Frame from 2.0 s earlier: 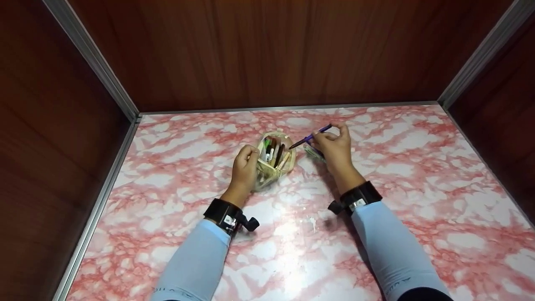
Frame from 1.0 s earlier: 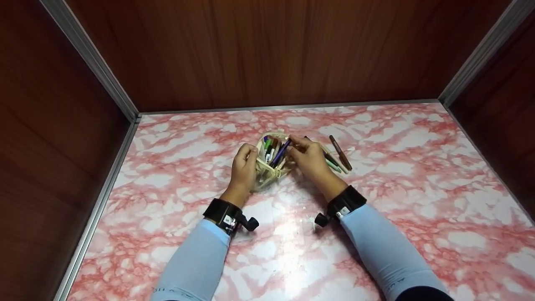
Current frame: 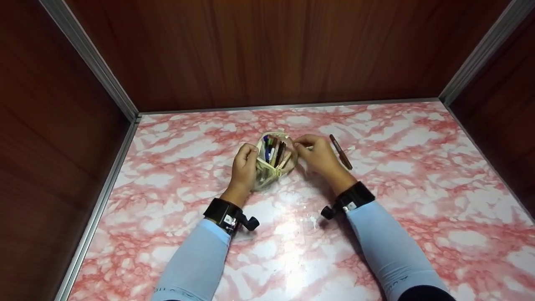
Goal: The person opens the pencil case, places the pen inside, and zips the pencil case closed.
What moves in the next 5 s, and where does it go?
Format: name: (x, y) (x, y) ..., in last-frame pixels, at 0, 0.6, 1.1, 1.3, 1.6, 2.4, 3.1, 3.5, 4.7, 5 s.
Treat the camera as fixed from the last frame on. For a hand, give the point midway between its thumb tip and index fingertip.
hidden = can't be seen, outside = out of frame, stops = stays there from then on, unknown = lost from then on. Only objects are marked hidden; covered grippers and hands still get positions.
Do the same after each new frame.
brown pen: (340, 152) (338, 147) (336, 144) (336, 144) (337, 142) (345, 140) (331, 135) (311, 135) (281, 152) (278, 155)
right hand: (299, 142) (335, 132) (338, 138) (338, 139) (340, 137) (352, 122) (341, 116) (327, 121) (293, 141) (291, 145)

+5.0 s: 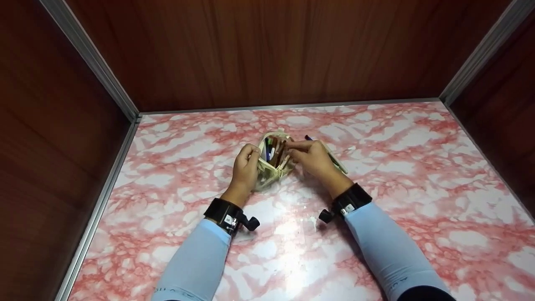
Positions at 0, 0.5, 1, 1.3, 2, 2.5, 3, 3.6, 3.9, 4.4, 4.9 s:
right hand: (292, 145) (301, 142) (324, 134) (325, 138) (326, 142) (328, 140) (328, 139) (332, 133) (333, 128) stops

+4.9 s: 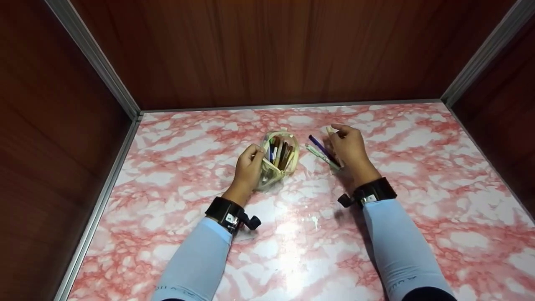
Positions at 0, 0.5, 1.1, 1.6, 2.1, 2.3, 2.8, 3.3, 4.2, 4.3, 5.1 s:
cream pen: (329, 136) (328, 135) (314, 135) (290, 149) (279, 153) (280, 154) (280, 154) (280, 154) hidden hidden hidden
purple pen with dark tip: (323, 149) (323, 149) (323, 149) (323, 149) (323, 149) (323, 149) (323, 149) (322, 150) (335, 142) stops
right hand: (335, 126) (334, 123) (328, 122) (308, 134) (292, 148) (299, 144) (324, 135) (330, 138) (336, 142) (337, 140) (342, 131)

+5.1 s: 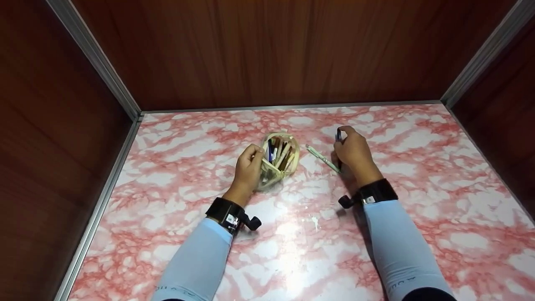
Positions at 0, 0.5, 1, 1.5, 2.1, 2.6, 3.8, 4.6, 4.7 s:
purple pen with dark tip: (339, 144) (338, 139) (331, 140) (324, 139) (317, 143) (312, 146) (302, 159) stops
right hand: (343, 132) (346, 122) (343, 122) (335, 125) (328, 128) (324, 131) (322, 145) (326, 144) (327, 144)

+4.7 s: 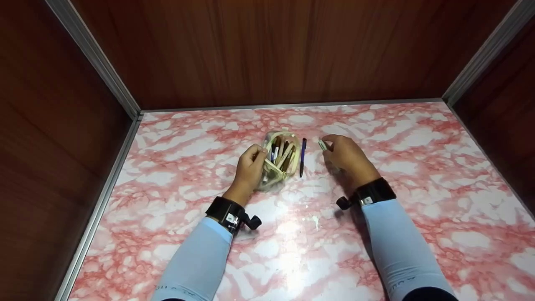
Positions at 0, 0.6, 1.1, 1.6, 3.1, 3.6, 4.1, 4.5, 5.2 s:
pale green pen: (325, 149) (330, 153) (331, 153) (332, 152) (309, 133) (290, 147) (282, 151) stops
right hand: (327, 142) (332, 135) (331, 134) (334, 130) (325, 121) (305, 133) (294, 146) (301, 144) (306, 148)

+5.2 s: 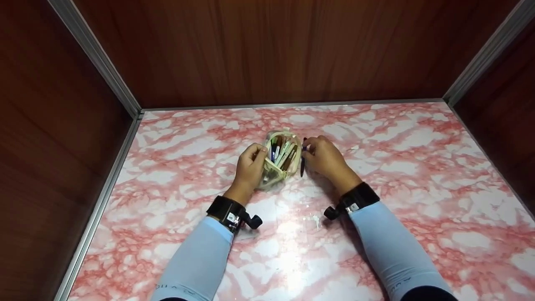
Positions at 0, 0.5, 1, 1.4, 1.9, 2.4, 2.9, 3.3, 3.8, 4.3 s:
purple pen with dark tip: (303, 157) (304, 160) (316, 160) (317, 149) (314, 137) (299, 143) (290, 150) (284, 156) (279, 157) (279, 157)
right hand: (307, 148) (308, 153) (320, 150) (321, 130) (324, 122) (314, 131) (305, 138) (297, 142) (302, 142) (294, 158)

